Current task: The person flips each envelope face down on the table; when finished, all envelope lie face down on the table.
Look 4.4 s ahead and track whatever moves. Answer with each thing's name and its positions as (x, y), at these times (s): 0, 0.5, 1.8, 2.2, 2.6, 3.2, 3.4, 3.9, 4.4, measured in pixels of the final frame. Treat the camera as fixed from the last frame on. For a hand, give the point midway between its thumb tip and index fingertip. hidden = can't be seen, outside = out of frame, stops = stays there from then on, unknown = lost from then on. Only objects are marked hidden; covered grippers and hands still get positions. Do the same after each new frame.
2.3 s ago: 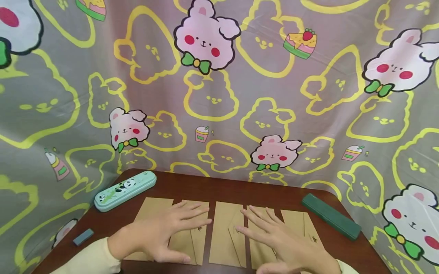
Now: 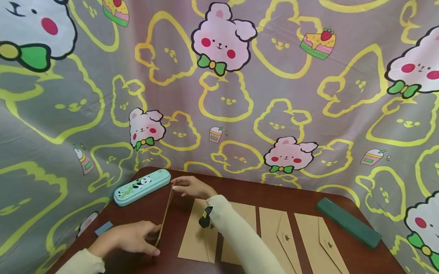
left hand: (162, 241) (161, 223) (159, 218) (157, 218) (153, 212) (148, 220) (146, 227) (148, 237) (157, 233)
right hand: (171, 187) (165, 184) (171, 195) (172, 194) (176, 189) (184, 181) (183, 182) (181, 198) (192, 198)

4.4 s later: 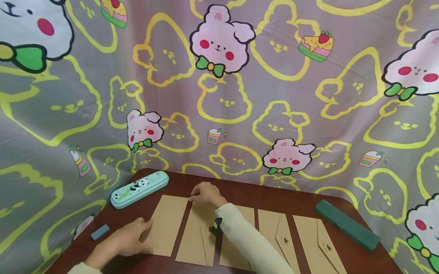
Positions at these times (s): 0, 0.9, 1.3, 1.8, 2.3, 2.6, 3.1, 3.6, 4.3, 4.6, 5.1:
brown paper envelope: (198, 233) (204, 231) (205, 230) (205, 228) (203, 225) (203, 222) (201, 221) (202, 221) (202, 214) (201, 217) (199, 218)
left hand: (154, 236) (194, 248) (195, 248) (193, 248) (195, 247) (199, 247) (203, 250) (202, 229) (195, 236) stops
right hand: (190, 200) (218, 206) (219, 202) (216, 199) (213, 194) (208, 191) (202, 188) (202, 188) (205, 182) (207, 196) (203, 203)

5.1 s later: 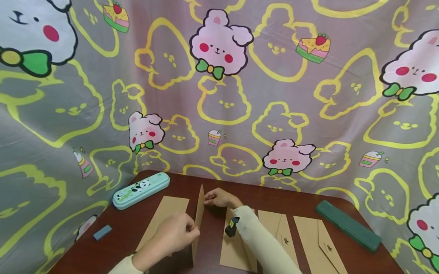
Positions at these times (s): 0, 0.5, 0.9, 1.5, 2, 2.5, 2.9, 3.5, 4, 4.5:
brown paper envelope: (199, 218) (202, 216) (204, 225) (200, 229) (202, 225) stops
brown paper envelope: (237, 240) (237, 240) (237, 240) (237, 240) (241, 235) (241, 234) (242, 232) (241, 228) stops
left hand: (192, 237) (190, 226) (190, 244) (184, 252) (228, 259) (228, 260) (228, 260) (236, 252) (243, 253) (245, 240)
right hand: (204, 204) (217, 193) (216, 199) (217, 203) (256, 214) (252, 210) (252, 202) (247, 197) (241, 195) (241, 195)

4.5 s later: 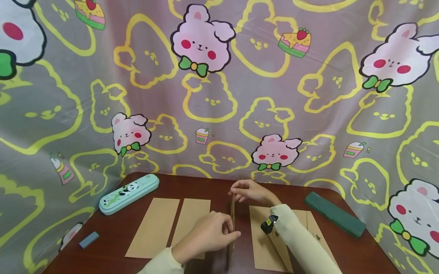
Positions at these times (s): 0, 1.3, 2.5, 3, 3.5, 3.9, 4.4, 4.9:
brown paper envelope: (233, 222) (230, 222) (229, 228) (229, 231) (226, 224) stops
left hand: (235, 237) (226, 237) (217, 241) (215, 254) (262, 258) (261, 263) (260, 265) (263, 252)
right hand: (231, 192) (231, 203) (237, 201) (238, 203) (274, 211) (276, 212) (278, 210) (275, 201)

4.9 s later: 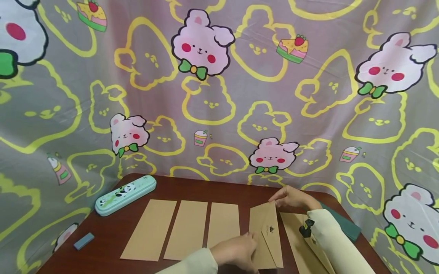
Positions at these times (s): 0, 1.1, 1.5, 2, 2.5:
brown paper envelope: (265, 234) (258, 228) stops
left hand: (259, 254) (262, 238) (260, 245) stops
right hand: (272, 203) (254, 194) (253, 195) (255, 204) (253, 208)

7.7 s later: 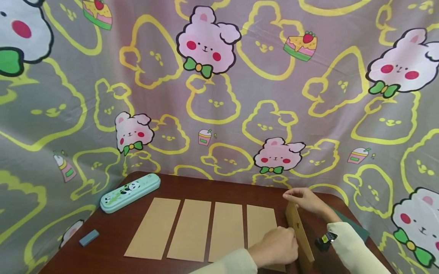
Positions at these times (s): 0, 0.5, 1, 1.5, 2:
brown paper envelope: (300, 233) (298, 225) (295, 224) (301, 230) (301, 230)
left hand: (296, 249) (315, 254) (308, 252) (301, 249) (293, 243)
right hand: (284, 196) (289, 197) (285, 212) (293, 206) (304, 199)

